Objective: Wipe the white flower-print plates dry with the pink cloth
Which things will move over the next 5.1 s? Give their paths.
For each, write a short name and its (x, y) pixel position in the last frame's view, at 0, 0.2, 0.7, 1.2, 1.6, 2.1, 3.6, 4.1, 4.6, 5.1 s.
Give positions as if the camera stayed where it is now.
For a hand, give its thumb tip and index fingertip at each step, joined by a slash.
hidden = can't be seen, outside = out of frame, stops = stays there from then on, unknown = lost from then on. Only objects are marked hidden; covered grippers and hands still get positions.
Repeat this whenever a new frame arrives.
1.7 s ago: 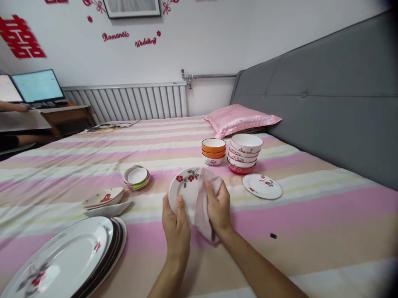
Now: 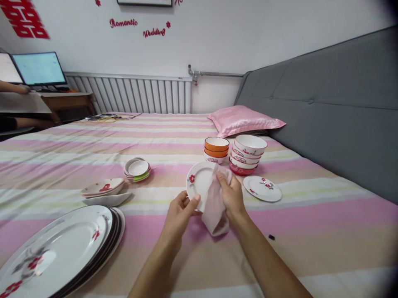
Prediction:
small white flower-print plate: (206, 187) (200, 190) (200, 194) (203, 215) (205, 225) (201, 195) (199, 193) (202, 207) (199, 217) (196, 193)
pink cloth: (215, 204) (210, 205) (214, 207) (216, 216) (218, 223) (212, 210) (209, 210) (217, 218) (217, 222) (212, 205)
left hand: (199, 195)/(200, 192) (195, 193)/(191, 187) (192, 194)/(191, 184) (193, 207)/(195, 191) (197, 211)/(199, 199) (201, 196)/(201, 202) (199, 194)/(199, 192) (200, 206)/(203, 204) (198, 201)/(199, 197) (198, 194)/(194, 186)
right hand: (220, 173)/(217, 172) (214, 176)/(214, 175) (212, 176)/(211, 172) (205, 189)/(204, 187) (199, 200)/(200, 198) (211, 176)/(210, 175) (212, 176)/(211, 174) (207, 184)/(210, 186) (203, 188)/(207, 191) (213, 179)/(207, 174)

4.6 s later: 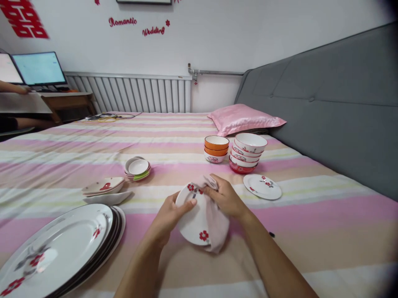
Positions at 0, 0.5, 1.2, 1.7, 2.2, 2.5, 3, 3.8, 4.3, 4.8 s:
small white flower-print plate: (199, 214) (196, 190) (207, 206) (206, 212) (195, 191) (191, 191) (212, 194) (206, 210) (188, 198) (194, 192)
pink cloth: (216, 219) (212, 202) (222, 210) (221, 208) (209, 203) (205, 197) (229, 201) (220, 205) (204, 211) (207, 208)
left hand: (197, 199)/(199, 195) (198, 192)/(193, 184) (206, 207)/(208, 204) (206, 206)/(204, 210) (197, 195)/(195, 189) (193, 196)/(190, 191) (195, 191)/(195, 182) (201, 194)/(199, 199) (179, 191)/(181, 194) (189, 195)/(191, 192)
right hand: (202, 186)/(207, 189) (213, 176)/(207, 171) (211, 184)/(209, 180) (207, 186)/(208, 185) (213, 177)/(212, 174) (211, 185)/(211, 180) (221, 174)/(217, 165) (206, 187)/(205, 184) (205, 181)/(204, 179) (210, 183)/(210, 175)

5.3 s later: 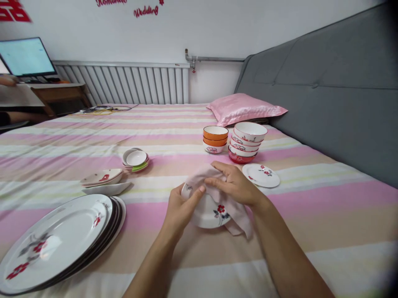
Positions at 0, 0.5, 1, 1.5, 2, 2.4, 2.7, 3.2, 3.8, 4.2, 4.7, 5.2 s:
small white flower-print plate: (208, 199) (205, 201) (201, 200) (203, 201) (187, 190) (204, 200) (209, 209) (207, 207) (190, 191) (179, 186) (203, 182) (197, 194)
pink cloth: (225, 201) (224, 201) (219, 198) (222, 199) (202, 180) (214, 188) (220, 200) (220, 198) (206, 188) (199, 190) (224, 189) (217, 194)
left hand: (203, 185)/(204, 184) (200, 181)/(200, 188) (197, 181)/(196, 187) (196, 182)/(199, 187) (173, 176)/(174, 174) (196, 182)/(196, 189) (200, 186)/(202, 190) (202, 185)/(201, 189) (180, 178)/(180, 179) (167, 179)/(167, 178) (190, 180)/(195, 180) (192, 181)/(196, 183)
right hand: (207, 178)/(209, 178) (202, 179)/(202, 178) (202, 178)/(204, 159) (205, 183)/(199, 176) (205, 180)/(202, 175) (210, 169)/(204, 163) (202, 182)/(197, 181) (201, 182)/(201, 181) (200, 171)/(207, 177) (196, 172)/(200, 179) (215, 163)/(213, 162) (205, 174)/(211, 178)

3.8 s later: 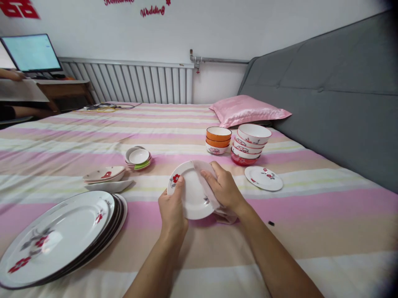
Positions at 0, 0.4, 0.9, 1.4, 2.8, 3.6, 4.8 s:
small white flower-print plate: (193, 190) (183, 185) (208, 182) (201, 194) (190, 185) (185, 182) (201, 195)
pink cloth: (210, 189) (202, 190) (229, 190) (221, 195) (199, 168) (184, 179) (215, 194)
left hand: (184, 177)/(183, 179) (171, 178)/(171, 177) (195, 179)/(199, 180) (197, 181)/(200, 183) (171, 176)/(181, 172) (162, 176)/(177, 171) (181, 176)/(191, 177)
right hand: (204, 171)/(210, 177) (200, 172)/(203, 179) (220, 163)/(217, 163) (209, 174)/(215, 178) (195, 179)/(192, 186) (184, 201)/(189, 211) (206, 170)/(200, 162)

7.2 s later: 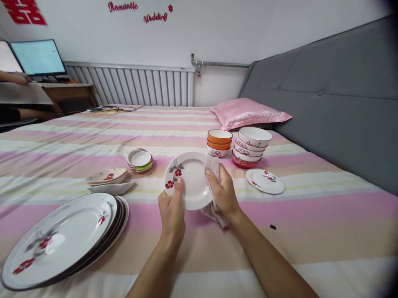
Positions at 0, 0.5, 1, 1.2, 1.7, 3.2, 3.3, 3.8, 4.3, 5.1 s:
small white flower-print plate: (190, 180) (180, 180) (204, 185) (201, 194) (193, 185) (197, 249) stops
pink cloth: (215, 196) (205, 202) (233, 197) (233, 206) (224, 202) (249, 265) (251, 277) (252, 271) (262, 269) (268, 253)
left hand: (183, 178)/(187, 180) (175, 184)/(182, 185) unknown
right hand: (208, 171)/(206, 169) (201, 180)/(200, 178) (222, 169)/(217, 160) (216, 177)/(211, 171) (212, 174)/(207, 166) (264, 273)/(249, 250) (268, 290)/(252, 264) (268, 292)/(251, 266) (282, 276)/(266, 257) (224, 233)/(218, 231)

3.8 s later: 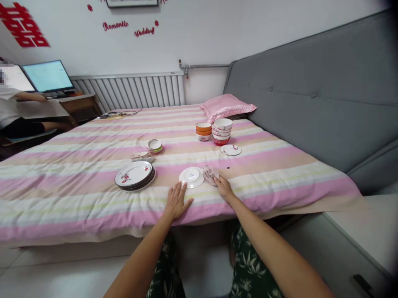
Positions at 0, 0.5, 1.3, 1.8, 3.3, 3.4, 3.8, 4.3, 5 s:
small white flower-print plate: (192, 176) (192, 176) (192, 176) (192, 176) (193, 170) (194, 174) (196, 178) (202, 173) (193, 190)
pink cloth: (211, 175) (215, 175) (216, 168) (197, 169) (209, 159) (206, 159) (211, 166) (218, 166) (213, 172)
left hand: (191, 199)/(186, 184) (192, 199)/(186, 183) (190, 200)/(185, 184) (189, 201)/(184, 185) (195, 170)/(194, 170) (196, 171)/(195, 172) (200, 180)/(195, 185) (195, 174)/(195, 175) (185, 170)/(187, 178)
right hand: (214, 178)/(212, 176) (220, 173)/(217, 172) (199, 164)/(198, 167) (182, 179)/(176, 179) (209, 158)/(204, 158) (200, 163)/(197, 158) (197, 165)/(196, 168) (212, 157)/(209, 167) (193, 170)/(193, 175)

